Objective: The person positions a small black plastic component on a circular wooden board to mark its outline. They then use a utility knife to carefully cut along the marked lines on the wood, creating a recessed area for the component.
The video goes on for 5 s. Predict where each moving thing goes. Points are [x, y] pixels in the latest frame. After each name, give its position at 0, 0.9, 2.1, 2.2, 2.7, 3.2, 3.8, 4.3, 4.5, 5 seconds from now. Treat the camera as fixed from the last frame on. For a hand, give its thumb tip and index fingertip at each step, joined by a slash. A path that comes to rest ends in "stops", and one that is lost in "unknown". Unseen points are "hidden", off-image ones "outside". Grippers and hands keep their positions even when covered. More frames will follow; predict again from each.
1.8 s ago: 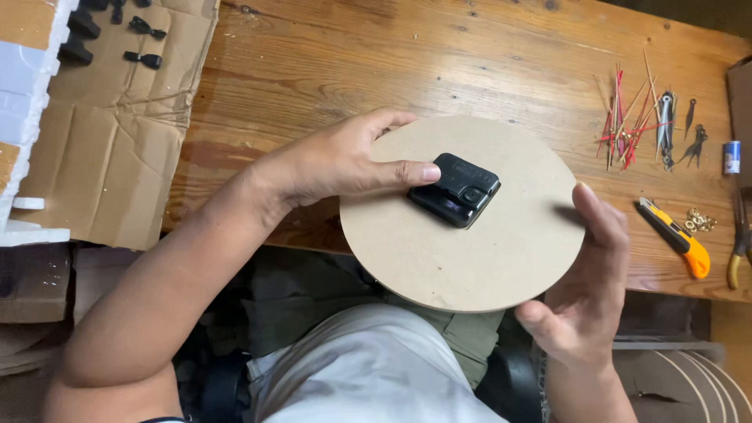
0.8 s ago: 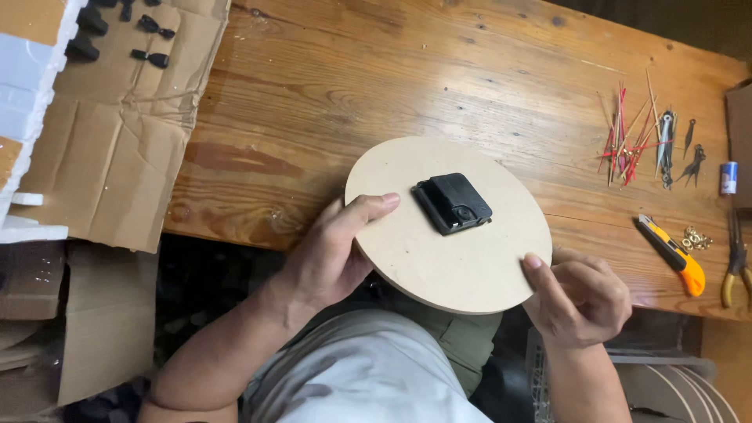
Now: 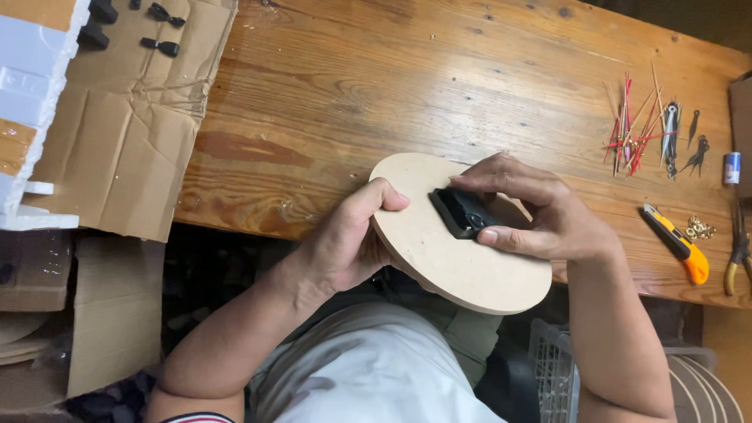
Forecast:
round wooden board: [461, 233] [458, 233] [453, 236] [452, 235] [450, 232] [446, 229] [453, 215] stops
black square clock movement: [463, 213] [462, 212] [464, 210] [463, 211] [461, 208] [459, 208] [458, 197] [466, 193] stops
left hand: [403, 200]/[443, 181] [402, 199]/[434, 190] [408, 190]/[422, 197] [407, 187]/[423, 194] [403, 162]/[429, 183] [385, 180]/[420, 185] [414, 249]/[378, 161] [413, 247]/[375, 176] [412, 248]/[372, 177] [412, 250]/[370, 179]
right hand: [483, 238]/[457, 184] [478, 234]/[451, 184] [480, 233]/[449, 179] [478, 234]/[448, 179] [466, 233]/[440, 178] [461, 233]/[437, 178] [460, 217]/[437, 166] [476, 215]/[442, 164] [477, 209]/[449, 165] [486, 201]/[451, 166]

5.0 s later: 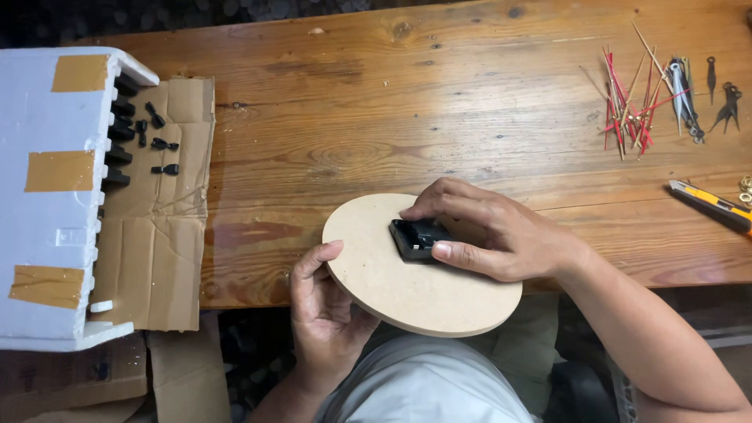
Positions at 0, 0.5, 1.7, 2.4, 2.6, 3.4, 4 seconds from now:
round wooden board: [422, 264] [420, 263] [369, 250] [351, 248] [349, 249] [353, 270] [350, 284]
black square clock movement: [421, 240] [416, 236] [384, 242] [388, 236] [383, 249] [391, 274] [411, 286]
left hand: [381, 310]/[333, 249] [381, 306]/[334, 250] [372, 306]/[383, 270] [343, 294]/[357, 252] [340, 291]/[358, 278] [332, 308]/[337, 314] [321, 330]/[335, 326]
right hand: [436, 251]/[404, 218] [433, 246]/[400, 216] [384, 274]/[388, 212] [392, 265]/[391, 204] [396, 275]/[383, 215] [406, 287]/[390, 261] [422, 299]/[418, 274]

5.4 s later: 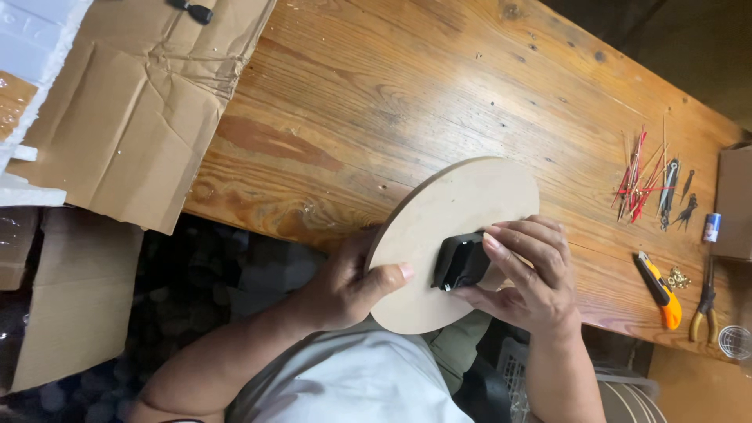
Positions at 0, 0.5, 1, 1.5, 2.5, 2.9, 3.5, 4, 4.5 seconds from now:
round wooden board: [452, 244] [445, 241] [443, 227] [446, 243] [451, 235] [450, 243] [470, 261] [471, 254] [457, 231]
black square clock movement: [462, 261] [477, 246] [478, 230] [480, 261] [469, 247] [462, 258] [472, 285] [468, 277] [463, 248]
left hand: [407, 257]/[409, 269] [389, 229]/[403, 239] [391, 230]/[408, 231] [389, 224]/[398, 235] [402, 249]/[404, 266] [403, 261]/[398, 280] [405, 300]/[440, 281] [408, 284]/[443, 260] [408, 242]/[415, 267]
right hand: [452, 287]/[483, 242] [459, 279]/[498, 217] [463, 261]/[505, 202] [483, 286]/[520, 231] [451, 274]/[508, 225] [455, 286]/[498, 246] [467, 300]/[496, 293] [460, 289]/[497, 274] [461, 274]/[488, 227]

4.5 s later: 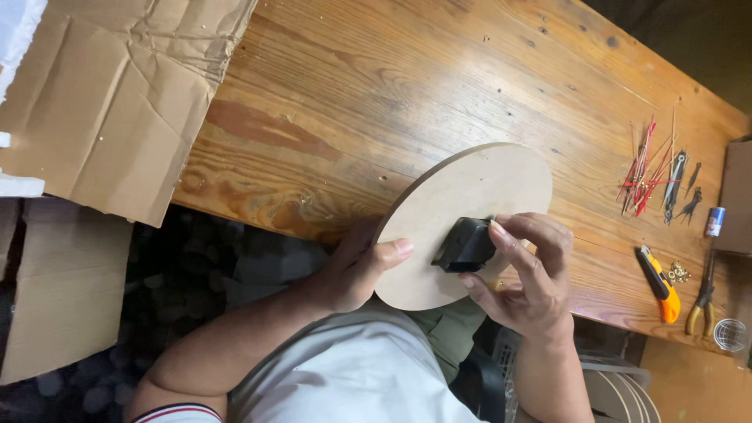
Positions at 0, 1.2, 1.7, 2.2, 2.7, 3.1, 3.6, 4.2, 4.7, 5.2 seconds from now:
round wooden board: [462, 227] [460, 234] [462, 232] [463, 231] [469, 235] [470, 239] [472, 243] stops
black square clock movement: [466, 244] [461, 254] [462, 254] [462, 251] [468, 256] [474, 257] [473, 261] [471, 263] stops
left hand: [411, 238]/[417, 263] [404, 256]/[424, 262] [404, 255]/[428, 252] [411, 257]/[394, 263] [413, 261]/[414, 264] [411, 265]/[413, 265] [412, 271]/[407, 270] [414, 274]/[402, 270] [413, 274]/[403, 273] [416, 277]/[434, 266]
right hand: [463, 270]/[494, 223] [459, 271]/[486, 243] [460, 270]/[486, 240] [460, 272]/[488, 243] [454, 277]/[488, 252] [500, 276]/[522, 252] [505, 260]/[513, 251] [501, 260]/[503, 251] [501, 259]/[500, 251] [499, 263]/[503, 257]

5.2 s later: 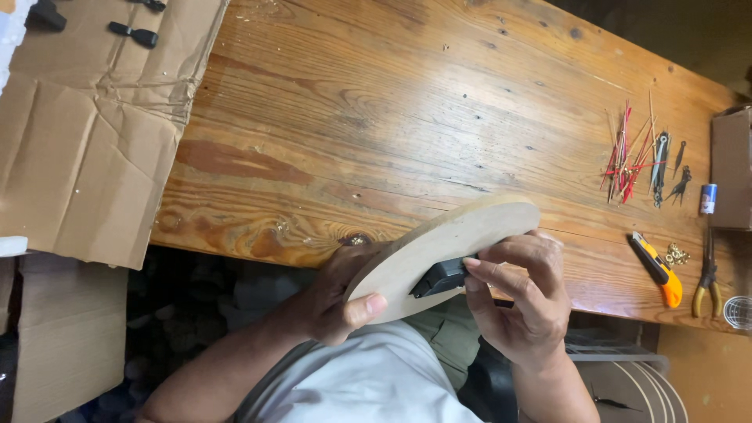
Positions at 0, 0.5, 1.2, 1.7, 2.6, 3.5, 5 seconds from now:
round wooden board: [442, 258] [442, 254] [435, 248] [431, 230] [423, 223] [424, 219] [438, 229]
black square clock movement: [441, 277] [443, 271] [448, 270] [483, 241] [442, 258] [449, 237] [450, 245]
left hand: [382, 297]/[406, 282] [384, 284]/[368, 289] [379, 267]/[387, 288] [378, 262]/[408, 258] [377, 268]/[406, 256] [375, 266]/[401, 243] [384, 289]/[410, 259]
right hand: [472, 272]/[473, 266] [473, 267]/[474, 253] [440, 286]/[460, 256] [477, 262]/[511, 207] [416, 276]/[475, 218] [419, 259]/[489, 215] [419, 282]/[487, 222]

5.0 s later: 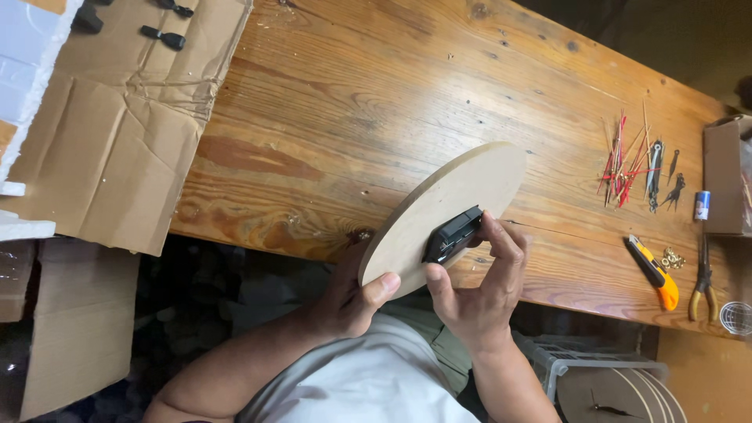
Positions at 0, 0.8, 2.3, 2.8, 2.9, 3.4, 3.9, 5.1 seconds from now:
round wooden board: [442, 221] [442, 225] [442, 219] [448, 215] [449, 216] [445, 214] [441, 212] [454, 202]
black square clock movement: [454, 235] [455, 238] [455, 233] [462, 228] [463, 227] [461, 223] [459, 220] [605, 220]
left hand: [389, 277]/[414, 250] [388, 278]/[414, 239] [389, 258]/[409, 226] [397, 251]/[419, 238] [400, 252]/[426, 241] [400, 248]/[424, 232] [403, 245]/[424, 244] [420, 163]/[430, 179]
right hand: [423, 269]/[488, 213] [417, 264]/[492, 218] [415, 253]/[496, 205] [429, 245]/[501, 205] [429, 246]/[497, 202] [429, 243]/[492, 190] [429, 233]/[486, 179] [589, 212]/[649, 190]

